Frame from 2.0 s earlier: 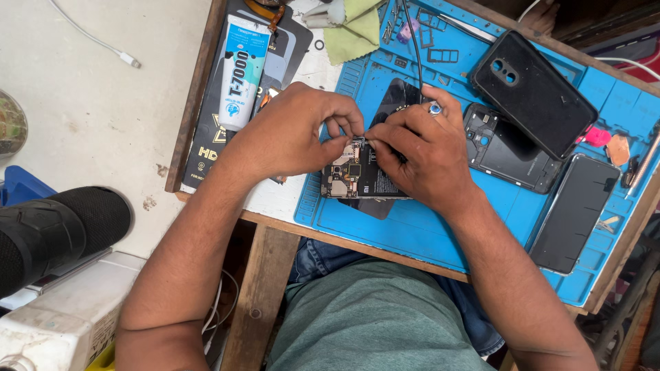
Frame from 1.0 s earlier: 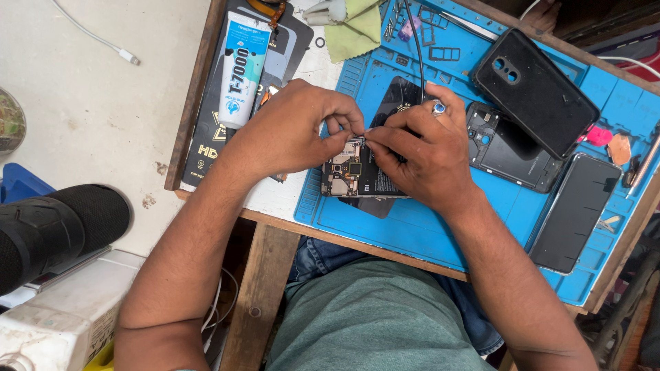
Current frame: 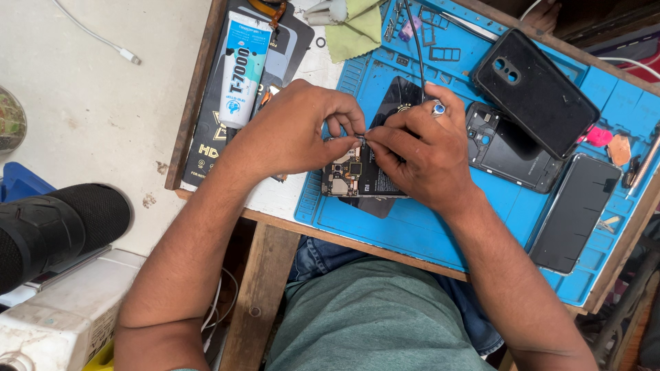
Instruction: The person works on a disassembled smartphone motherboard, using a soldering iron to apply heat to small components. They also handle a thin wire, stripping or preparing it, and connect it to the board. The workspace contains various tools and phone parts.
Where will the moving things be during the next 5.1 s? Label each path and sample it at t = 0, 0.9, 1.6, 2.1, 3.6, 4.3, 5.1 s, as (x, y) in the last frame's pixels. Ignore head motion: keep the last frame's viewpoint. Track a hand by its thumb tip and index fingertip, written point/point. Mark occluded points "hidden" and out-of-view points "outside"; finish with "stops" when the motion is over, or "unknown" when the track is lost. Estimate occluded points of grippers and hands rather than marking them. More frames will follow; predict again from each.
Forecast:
thin black wire: (417, 44) (417, 46) (417, 47) (416, 47) (411, 13) (409, 7) (410, 7)
left hand: (356, 144)/(358, 131) (347, 143)/(358, 128) (347, 144)/(357, 129) (347, 143)/(356, 130) (356, 134)/(353, 114) stops

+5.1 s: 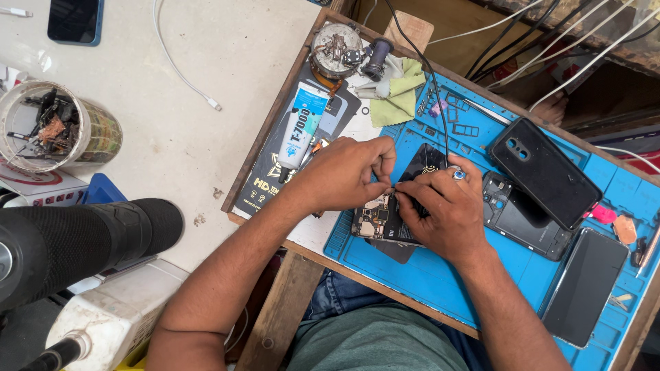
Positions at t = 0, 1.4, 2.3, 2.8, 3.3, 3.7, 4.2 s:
left hand: (387, 190)/(383, 171) (379, 198)/(384, 177) (376, 190)/(379, 187) stops

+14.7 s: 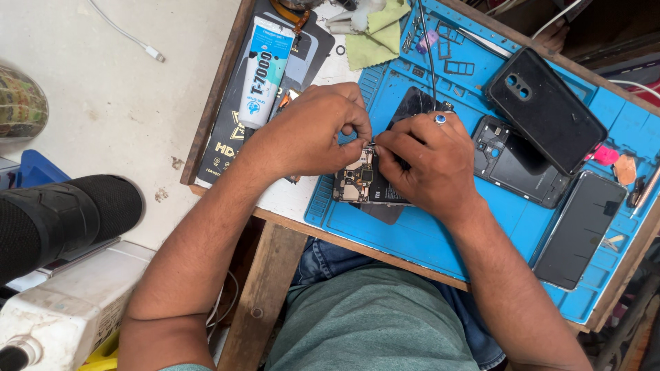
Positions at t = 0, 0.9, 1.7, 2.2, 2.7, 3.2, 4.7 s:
thin black wire: (427, 42) (430, 43) (431, 43) (431, 43) (435, 44) (467, 40) (472, 51)
left hand: (359, 146)/(360, 144) (361, 148)/(364, 142) (361, 147)/(362, 145) (361, 152)/(364, 144) (363, 154)/(370, 140) (413, 156)/(421, 144) (419, 160)/(427, 144)
right hand: (378, 149)/(380, 143) (385, 154)/(387, 136) (383, 151)/(391, 145) (380, 150)/(391, 147) (390, 150)/(401, 143) (420, 153)/(436, 142) (426, 163)/(439, 148)

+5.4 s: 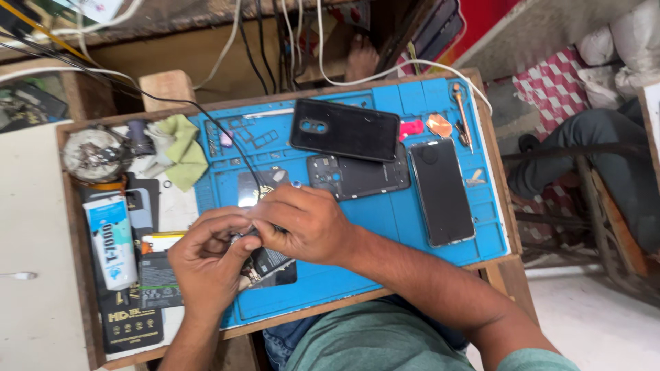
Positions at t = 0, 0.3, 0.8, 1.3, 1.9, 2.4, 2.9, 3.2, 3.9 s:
thin black wire: (229, 136) (235, 135) (225, 136) (221, 142) (217, 140) (212, 146) (217, 143) (214, 145) (207, 149)
left hand: (254, 236)/(245, 221) (249, 224)/(247, 220) (257, 229)/(254, 228) (253, 232)/(254, 236) (254, 236)/(257, 236) (259, 240)/(256, 237) (258, 235)/(254, 236) (254, 233)/(250, 234) (247, 237)/(243, 240)
right hand: (255, 223)/(253, 213) (257, 223)/(254, 214) (259, 229)/(259, 223) (266, 220)/(259, 220) (283, 194)/(276, 195) (265, 239)/(257, 228) (263, 237)/(264, 228) (259, 229)/(261, 221) (260, 222)/(259, 223)

